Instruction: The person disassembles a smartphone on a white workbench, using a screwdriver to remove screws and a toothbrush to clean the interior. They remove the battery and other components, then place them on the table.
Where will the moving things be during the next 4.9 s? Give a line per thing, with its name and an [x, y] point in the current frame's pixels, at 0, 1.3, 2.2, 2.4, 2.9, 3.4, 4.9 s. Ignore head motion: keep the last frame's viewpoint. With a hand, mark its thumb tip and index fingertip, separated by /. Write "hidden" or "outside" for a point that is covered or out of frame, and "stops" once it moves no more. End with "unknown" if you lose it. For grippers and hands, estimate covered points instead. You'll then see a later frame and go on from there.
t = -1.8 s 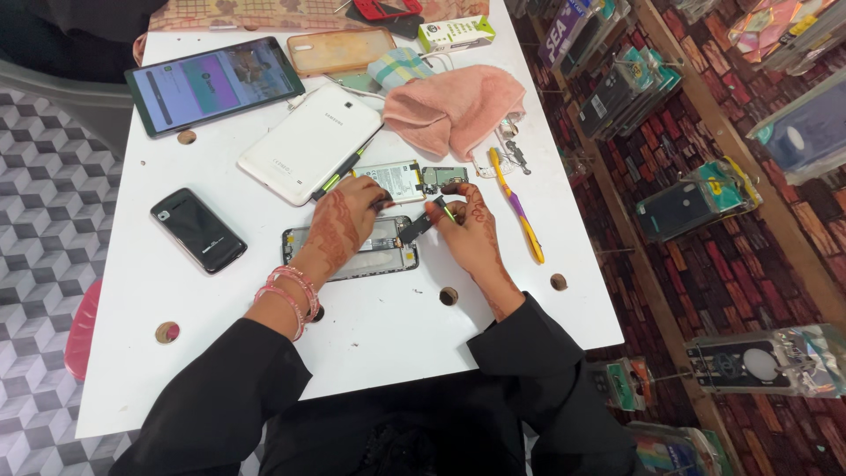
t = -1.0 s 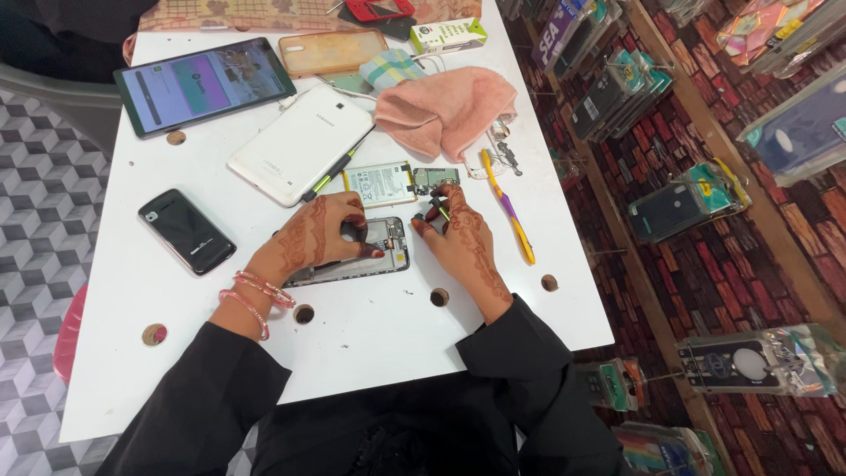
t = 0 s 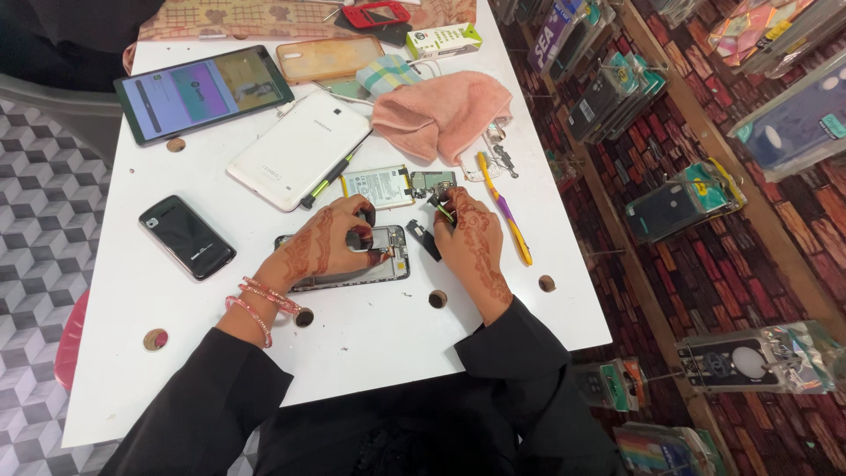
black and green screwdriver: [447, 214] [423, 249] stops
small dark circuit board: hidden [399, 242] [420, 217] [430, 207] [435, 212] [429, 223] hidden
right hand: [440, 218]/[447, 201] [411, 251]/[401, 235] [439, 222]/[424, 204] [444, 210]/[436, 196] [445, 221]/[431, 207] [442, 219]/[438, 206] [504, 216]/[512, 178]

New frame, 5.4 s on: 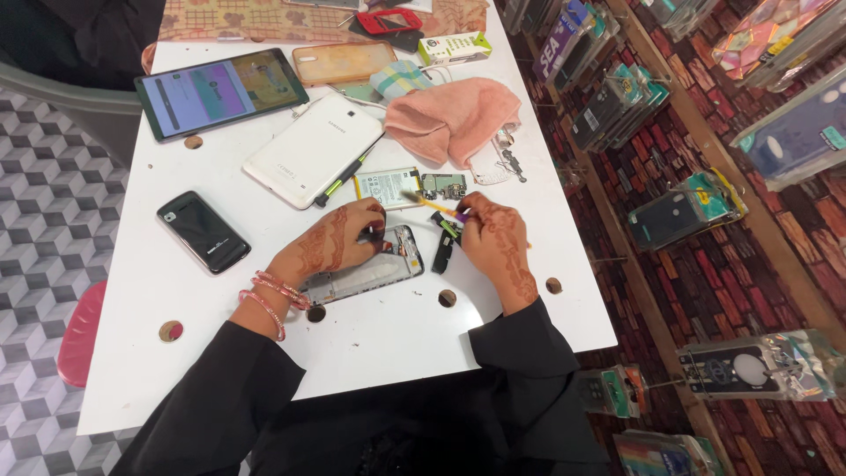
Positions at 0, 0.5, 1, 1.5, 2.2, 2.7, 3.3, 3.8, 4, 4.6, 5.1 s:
opened smartphone frame: [362, 270] [361, 271] [352, 251] [352, 252] [352, 248] [351, 246] [349, 246] [351, 248] [348, 248] [350, 247] [358, 247]
yellow and purple toothbrush: [461, 216] [458, 219] [453, 242] [459, 227] [448, 227] [447, 206] [458, 197] [446, 238] [447, 241] [437, 246] [456, 241]
left hand: [382, 247]/[375, 238] [391, 290]/[385, 236] [378, 276]/[376, 225] [378, 278]/[378, 226] [382, 275]/[374, 233] [378, 282]/[354, 230] [379, 241]/[403, 229] [352, 234]/[401, 229] [344, 219]/[351, 205] [308, 227]/[290, 213] [333, 259]/[318, 221]
right hand: [475, 218]/[461, 205] [444, 223]/[440, 216] [445, 249]/[442, 244] [450, 235]/[445, 229] [440, 239]/[431, 228] [456, 219]/[444, 198] [461, 200]/[467, 195] [450, 214]/[469, 229] [450, 218]/[470, 231] [437, 232]/[450, 236] [451, 218]/[475, 235]

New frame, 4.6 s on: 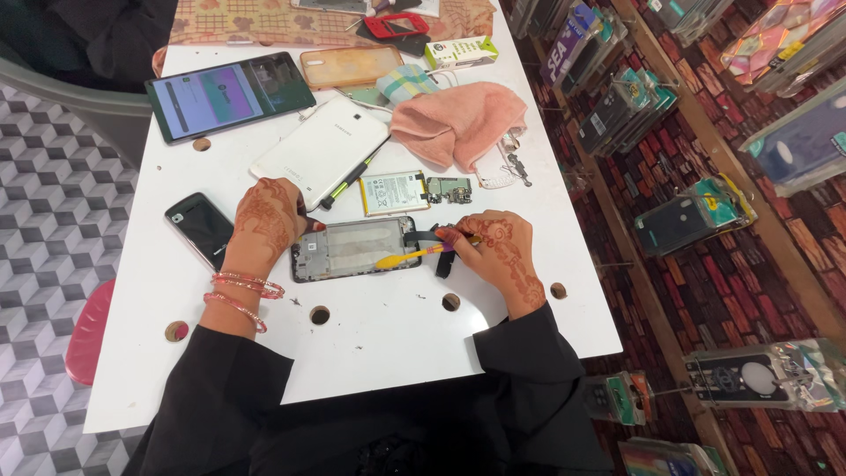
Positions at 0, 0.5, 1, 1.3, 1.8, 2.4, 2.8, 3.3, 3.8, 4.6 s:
opened smartphone frame: [354, 247] [362, 248] [365, 247] [363, 247] [363, 248] [365, 249] [366, 246] [364, 244] [366, 246] [368, 237]
yellow and purple toothbrush: [442, 247] [460, 242] [434, 250] [399, 262] [398, 259] [405, 235] [436, 225] [422, 230] [458, 247] [431, 227]
left hand: [313, 227]/[295, 213] [338, 259]/[323, 221] [330, 285]/[315, 226] [329, 286]/[315, 231] [328, 289]/[315, 223] [329, 286]/[311, 224] [329, 285]/[310, 221] [328, 284]/[310, 216] [331, 284]/[310, 223] [342, 280]/[315, 216]
right hand: [442, 234]/[454, 238] [456, 219]/[480, 237] [428, 236]/[452, 234] [393, 263]/[416, 252] [415, 258]/[396, 252] [426, 240]/[401, 226] [445, 227]/[436, 216] [427, 230]/[420, 222] [469, 246]/[473, 241] [441, 236]/[427, 226]

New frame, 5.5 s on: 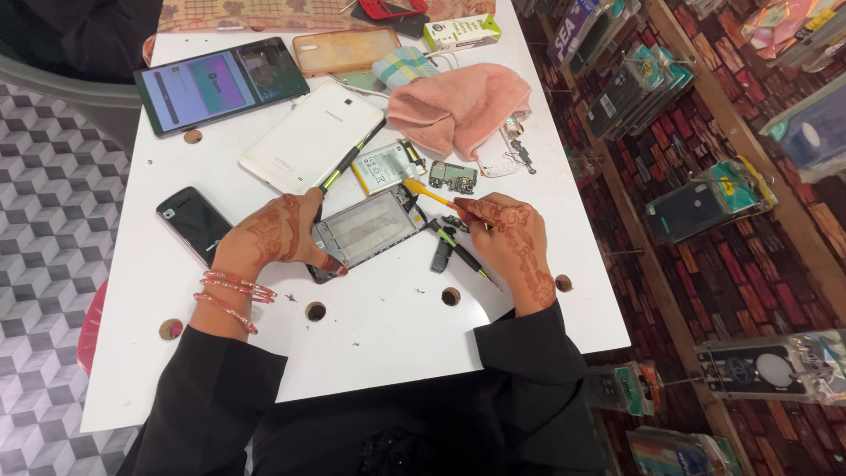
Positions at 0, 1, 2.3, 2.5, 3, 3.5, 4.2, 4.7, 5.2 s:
opened smartphone frame: [365, 231] [375, 257] [375, 246] stops
yellow and purple toothbrush: [463, 209] [474, 182] [451, 201] [443, 235] [449, 269] [399, 307] [390, 274] [374, 287] [379, 312]
left hand: [341, 279]/[306, 215] [408, 246]/[413, 207] [400, 271]/[382, 183] [399, 277]/[379, 181] [389, 270]/[380, 183] [351, 229]/[376, 191] [337, 221]/[367, 196] [368, 213]/[359, 199] [368, 233]/[366, 198]
right hand: [471, 216]/[456, 202] [474, 196]/[474, 170] [468, 223]/[464, 202] [462, 256]/[457, 242] [464, 294]/[457, 276] [409, 339]/[405, 323] [405, 296]/[400, 277] [388, 315]/[385, 291] [395, 350]/[389, 312]

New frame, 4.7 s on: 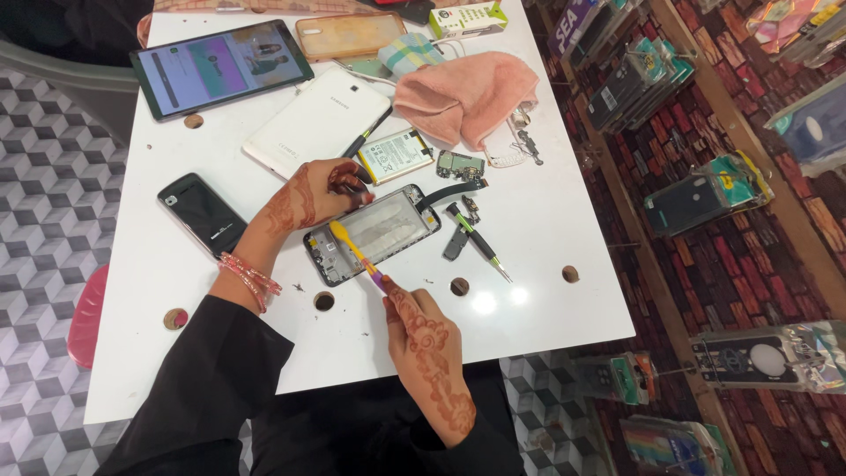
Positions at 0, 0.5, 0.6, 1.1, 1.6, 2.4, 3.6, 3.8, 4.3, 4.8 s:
yellow and purple toothbrush: [377, 276] [381, 301] [388, 313] [360, 327] [365, 312] [355, 284] [355, 310] [364, 327] [353, 312] [351, 310]
left hand: [370, 201]/[360, 187] [369, 221]/[367, 186] stops
right hand: [390, 304]/[387, 280] [397, 339]/[391, 302] [403, 353]/[401, 315] [376, 368]/[373, 339] [378, 345]/[370, 318] [366, 313]/[363, 290] [372, 351]/[368, 322] [381, 371]/[379, 339] [370, 353]/[364, 316] [365, 349]/[363, 320]

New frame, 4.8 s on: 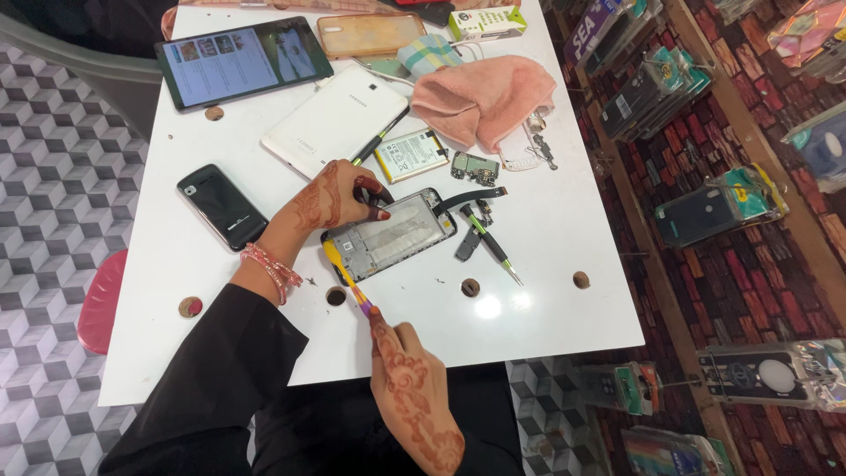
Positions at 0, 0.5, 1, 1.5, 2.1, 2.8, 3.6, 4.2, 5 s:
yellow and purple toothbrush: [366, 307] [376, 322] [378, 281] [375, 282] [378, 298] [385, 277] [375, 323] [422, 318] [416, 316]
right hand: [379, 346]/[378, 317] [389, 360]/[387, 321] [389, 316]/[386, 288] [386, 315]/[384, 298] [390, 324]/[386, 312] [395, 307]/[392, 291] [385, 365]/[382, 335] [436, 344]/[433, 321] [429, 342]/[427, 326]

